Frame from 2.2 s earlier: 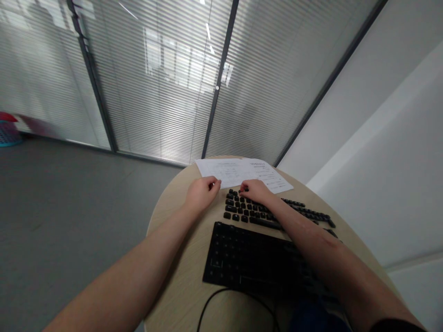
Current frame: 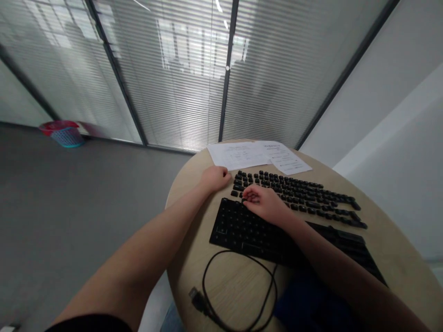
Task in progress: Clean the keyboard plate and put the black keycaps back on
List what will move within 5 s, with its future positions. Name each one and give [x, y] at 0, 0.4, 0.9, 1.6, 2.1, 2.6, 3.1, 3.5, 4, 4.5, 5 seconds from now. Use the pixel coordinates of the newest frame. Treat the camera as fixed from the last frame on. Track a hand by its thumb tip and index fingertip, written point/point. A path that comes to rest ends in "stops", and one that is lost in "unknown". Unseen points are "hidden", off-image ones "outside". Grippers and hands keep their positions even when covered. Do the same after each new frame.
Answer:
black keycap: hidden hidden hidden hidden hidden [260, 172] [260, 172] [258, 165] [250, 203] stops
left hand: [229, 175]/[226, 180] [229, 170]/[226, 175] [228, 164]/[227, 171] [228, 165]/[226, 172] [227, 164]/[225, 171] [226, 161]/[226, 168] [228, 160]/[227, 167] [228, 160]/[227, 167] [228, 162]/[226, 170] stops
right hand: [245, 203]/[243, 199] [244, 207]/[236, 199] [245, 207]/[237, 197] [244, 207]/[238, 199] [243, 208]/[237, 202] [271, 173]/[269, 172] [263, 172]/[263, 170] [258, 168]/[257, 165] [251, 207]/[248, 202] [250, 208]/[246, 206] [250, 209]/[246, 207]

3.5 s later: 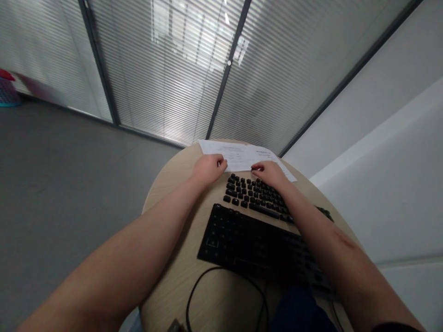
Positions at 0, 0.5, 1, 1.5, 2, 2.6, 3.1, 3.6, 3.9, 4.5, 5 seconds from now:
black keycap: [253, 172] [245, 212] [243, 214] stops
black keycap: hidden hidden hidden hidden hidden hidden [258, 179] [257, 176] [256, 176] [251, 214] [247, 216]
right hand: [253, 174]/[251, 171] [245, 216]/[243, 211] [244, 218]/[240, 215] [244, 218]/[240, 215] [243, 219]/[239, 220] [266, 190]/[261, 190] [260, 179]/[259, 177] [258, 176]/[257, 176] [257, 176]/[256, 175] [255, 217]/[252, 214] [252, 220]/[248, 218]

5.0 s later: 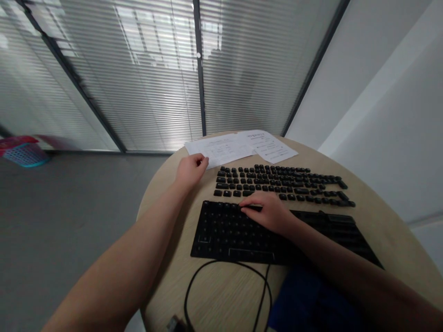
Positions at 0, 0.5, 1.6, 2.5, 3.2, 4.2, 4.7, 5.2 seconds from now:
black keycap: hidden hidden hidden [257, 167] [252, 162] [253, 206] stops
right hand: [243, 209]/[239, 208] [242, 209]/[239, 211] [244, 207]/[241, 209] [259, 165]/[257, 164] [253, 164]/[251, 163] [255, 209]/[250, 208] [254, 210]/[250, 213] [255, 206]/[251, 208]

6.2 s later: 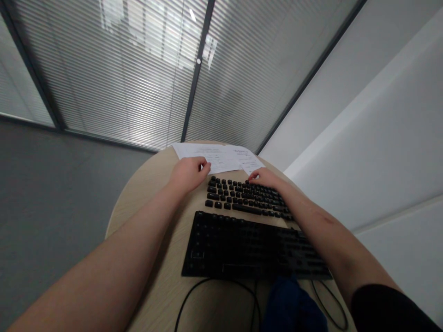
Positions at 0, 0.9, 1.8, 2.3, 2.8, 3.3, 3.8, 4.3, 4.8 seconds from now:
black keycap: [248, 182] [245, 176] [247, 221] stops
black keycap: hidden hidden hidden hidden [257, 185] [257, 185] [252, 184] [247, 182] [256, 185]
left hand: [209, 165]/[205, 172] [207, 164]/[203, 172] [205, 170]/[198, 177] [202, 168]/[195, 175] [202, 167]/[196, 175] [201, 166]/[195, 174] [204, 167]/[198, 176] stops
right hand: [251, 181]/[249, 181] [248, 177]/[246, 175] [248, 225]/[246, 225] [246, 224]/[246, 227] [274, 210]/[266, 209] [259, 183]/[255, 181] [252, 184]/[249, 183] [247, 182]/[245, 181] [254, 188]/[251, 186]

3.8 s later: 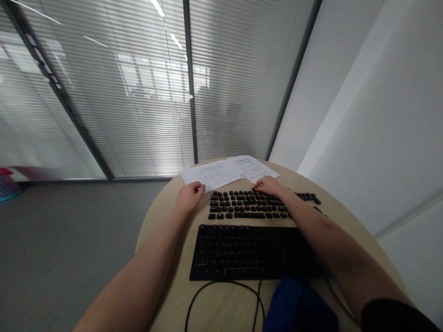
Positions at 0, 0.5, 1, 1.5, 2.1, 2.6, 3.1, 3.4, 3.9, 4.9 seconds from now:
black keycap: [254, 189] [250, 189] [251, 191] [253, 226] stops
black keycap: hidden hidden hidden [260, 188] [260, 188] [260, 188] [260, 188] [259, 188] [257, 186] [263, 223]
right hand: [256, 189]/[254, 188] [251, 188]/[249, 188] [252, 194]/[250, 192] [254, 228]/[252, 226] [256, 230]/[252, 231] [262, 222]/[256, 222] [263, 185]/[262, 183] [261, 187]/[260, 187] [257, 185]/[257, 184] [266, 226]/[264, 224]

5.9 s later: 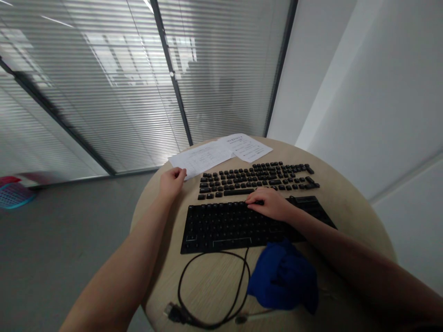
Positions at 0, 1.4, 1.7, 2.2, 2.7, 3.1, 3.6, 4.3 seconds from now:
black keycap: [255, 166] [255, 166] [255, 166] [251, 164] [248, 163] [253, 200] stops
right hand: [249, 206]/[247, 207] [263, 164]/[261, 164] [259, 164]/[258, 162] [255, 163]/[254, 163] [251, 164]/[250, 162] [258, 201]/[257, 199] [259, 203]/[254, 201] [260, 204]/[255, 204]

